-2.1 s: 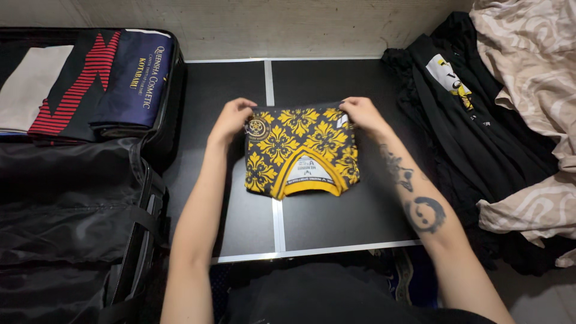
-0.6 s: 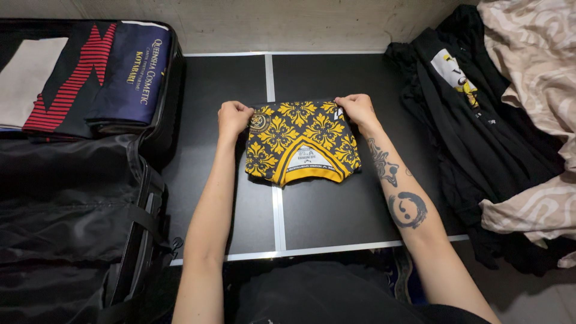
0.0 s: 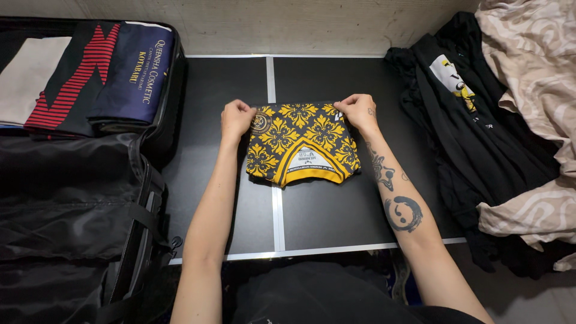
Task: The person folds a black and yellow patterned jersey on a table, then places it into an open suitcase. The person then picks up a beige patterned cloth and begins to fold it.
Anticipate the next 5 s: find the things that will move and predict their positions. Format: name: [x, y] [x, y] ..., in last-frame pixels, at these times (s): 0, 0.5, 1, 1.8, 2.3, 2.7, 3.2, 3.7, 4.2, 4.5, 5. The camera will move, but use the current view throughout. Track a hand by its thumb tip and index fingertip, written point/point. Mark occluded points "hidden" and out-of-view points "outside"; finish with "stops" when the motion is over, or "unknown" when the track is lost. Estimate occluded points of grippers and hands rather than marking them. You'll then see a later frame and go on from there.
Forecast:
left hand: [255, 110]/[249, 113] [252, 107]/[248, 103] [250, 105]/[246, 102] [252, 111]/[244, 105] [252, 110]/[244, 108] [256, 118]/[245, 108] [258, 124]/[251, 131] [257, 132]/[245, 127] [258, 146]/[247, 132] [260, 153]/[252, 133] [264, 168]/[254, 146]
right hand: [336, 104]/[343, 106] [336, 102]/[337, 98] [339, 98]/[340, 99] [344, 105]/[344, 99] [346, 104]/[347, 100] [345, 111]/[347, 103] [347, 114]/[351, 122] [348, 118]/[350, 124] [353, 125]/[354, 128] [354, 131]/[354, 134] [356, 146]/[359, 146]

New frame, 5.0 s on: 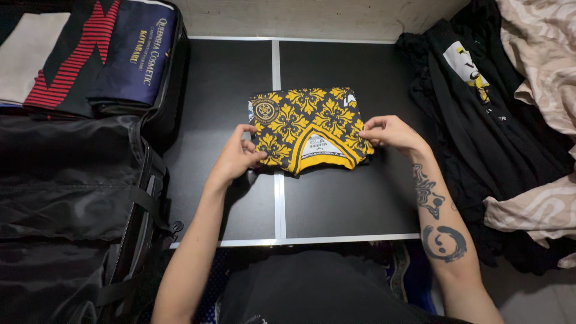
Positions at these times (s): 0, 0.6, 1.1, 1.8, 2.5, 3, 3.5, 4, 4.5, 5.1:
left hand: [266, 155]/[256, 132] [262, 164]/[255, 140] [247, 150]/[244, 137] [259, 128]/[255, 114] [262, 104]/[250, 104] [259, 100]/[253, 94] [262, 110]/[252, 103] [260, 138]/[248, 123] [266, 151]/[253, 134] [269, 158]/[257, 140]
right hand: [361, 136]/[363, 135] [356, 139]/[366, 142] [266, 185]/[257, 158] [261, 172]/[263, 163] [262, 91]/[257, 84] [260, 91]/[259, 90] [254, 94]/[254, 87] [254, 94]/[255, 89] [251, 96]/[253, 94] [250, 97]/[252, 95]

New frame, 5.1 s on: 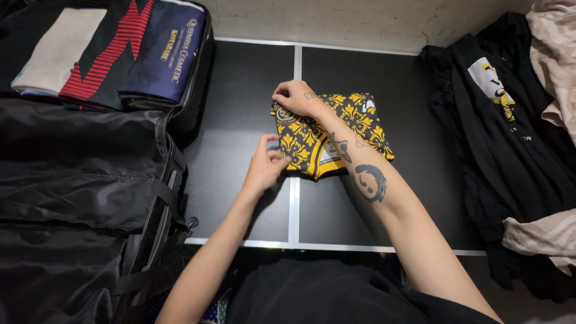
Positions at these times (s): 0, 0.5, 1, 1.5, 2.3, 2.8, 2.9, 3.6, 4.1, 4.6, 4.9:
left hand: [289, 159]/[278, 141] [272, 111]/[270, 109] [271, 102]/[270, 99] [278, 96]/[264, 96] [282, 112]/[269, 98] [283, 113]/[272, 97] [287, 115]/[274, 99] [286, 153]/[271, 130] [286, 162]/[278, 139] [303, 177]/[305, 162] [281, 157]/[288, 147]
right hand: [275, 98]/[276, 96] [278, 94]/[278, 92] [279, 93]/[279, 91] [278, 93]/[278, 91] [278, 92]/[278, 91] [278, 94]/[278, 92] [277, 93]/[278, 92] [275, 95]/[277, 93] [273, 95]/[276, 91] [268, 111]/[275, 89] [271, 90]/[284, 74]

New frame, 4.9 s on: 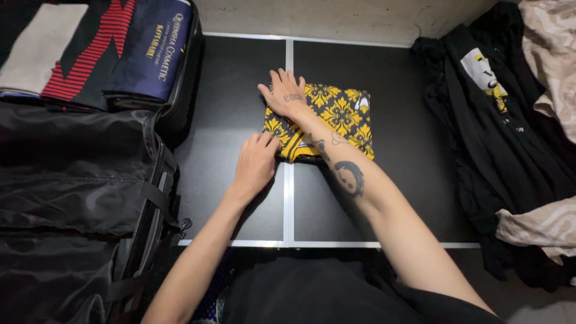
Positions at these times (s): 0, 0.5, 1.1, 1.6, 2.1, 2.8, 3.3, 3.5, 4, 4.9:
left hand: [273, 157]/[280, 147] [284, 160]/[283, 156] [296, 169]/[290, 161] [372, 135]/[387, 138] [371, 167]/[378, 148] [376, 158]/[388, 150] [375, 165]/[384, 155] [371, 164]/[382, 159] [369, 172]/[374, 171] [289, 97]/[290, 89]
right hand: [261, 89]/[274, 73] [266, 86]/[275, 68] [312, 102]/[312, 81] [377, 159]/[376, 156] [392, 145]/[381, 142] [383, 132]/[373, 136] [372, 99]/[375, 109] [371, 94]/[372, 102] [373, 99]/[373, 95] [357, 103]/[354, 95]

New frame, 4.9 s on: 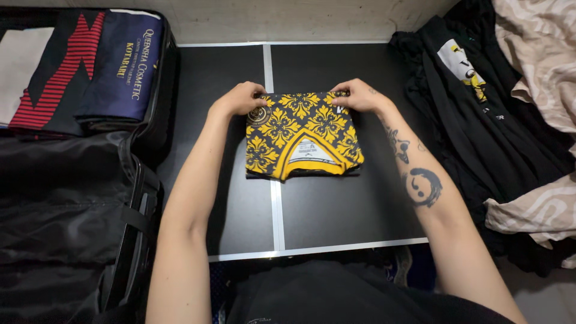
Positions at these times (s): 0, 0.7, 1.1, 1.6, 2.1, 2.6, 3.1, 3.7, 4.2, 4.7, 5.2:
left hand: [264, 103]/[264, 94] [336, 152]/[343, 130] [337, 161]/[349, 137] [352, 177]/[355, 164] [348, 170]/[350, 167] [349, 166]/[345, 162] [345, 164]/[344, 160] [338, 160]/[340, 156] [333, 162]/[339, 158] [324, 164]/[325, 162] [319, 150]/[321, 147]
right hand: [332, 103]/[329, 95] [338, 183]/[341, 159] [347, 204]/[348, 169] [366, 162]/[359, 152] [368, 165]/[366, 158] [369, 165]/[365, 153] [358, 167]/[359, 159] [353, 167]/[355, 162] [356, 168]/[356, 164] [352, 171]/[356, 165] [348, 165]/[347, 154]

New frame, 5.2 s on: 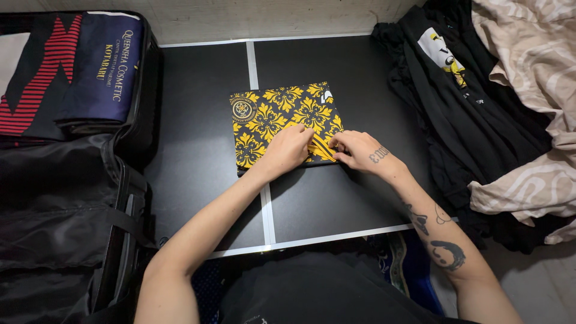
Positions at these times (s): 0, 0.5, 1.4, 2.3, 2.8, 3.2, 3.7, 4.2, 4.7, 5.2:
left hand: [305, 143]/[307, 140] [294, 155]/[293, 148] [261, 162]/[262, 157] [279, 157]/[273, 152] [287, 140]/[286, 134] [286, 139]/[285, 135] [284, 146]/[285, 137] [284, 134]/[280, 133] [254, 105]/[247, 88] [252, 96]/[247, 79]
right hand: [335, 157]/[333, 146] [328, 149]/[330, 143] [295, 142]/[297, 135] [300, 148]/[300, 145] [302, 141]/[300, 135] [303, 140]/[304, 134] [304, 144]/[304, 138] [313, 125]/[313, 123] [321, 94]/[314, 81] [320, 87]/[322, 81]

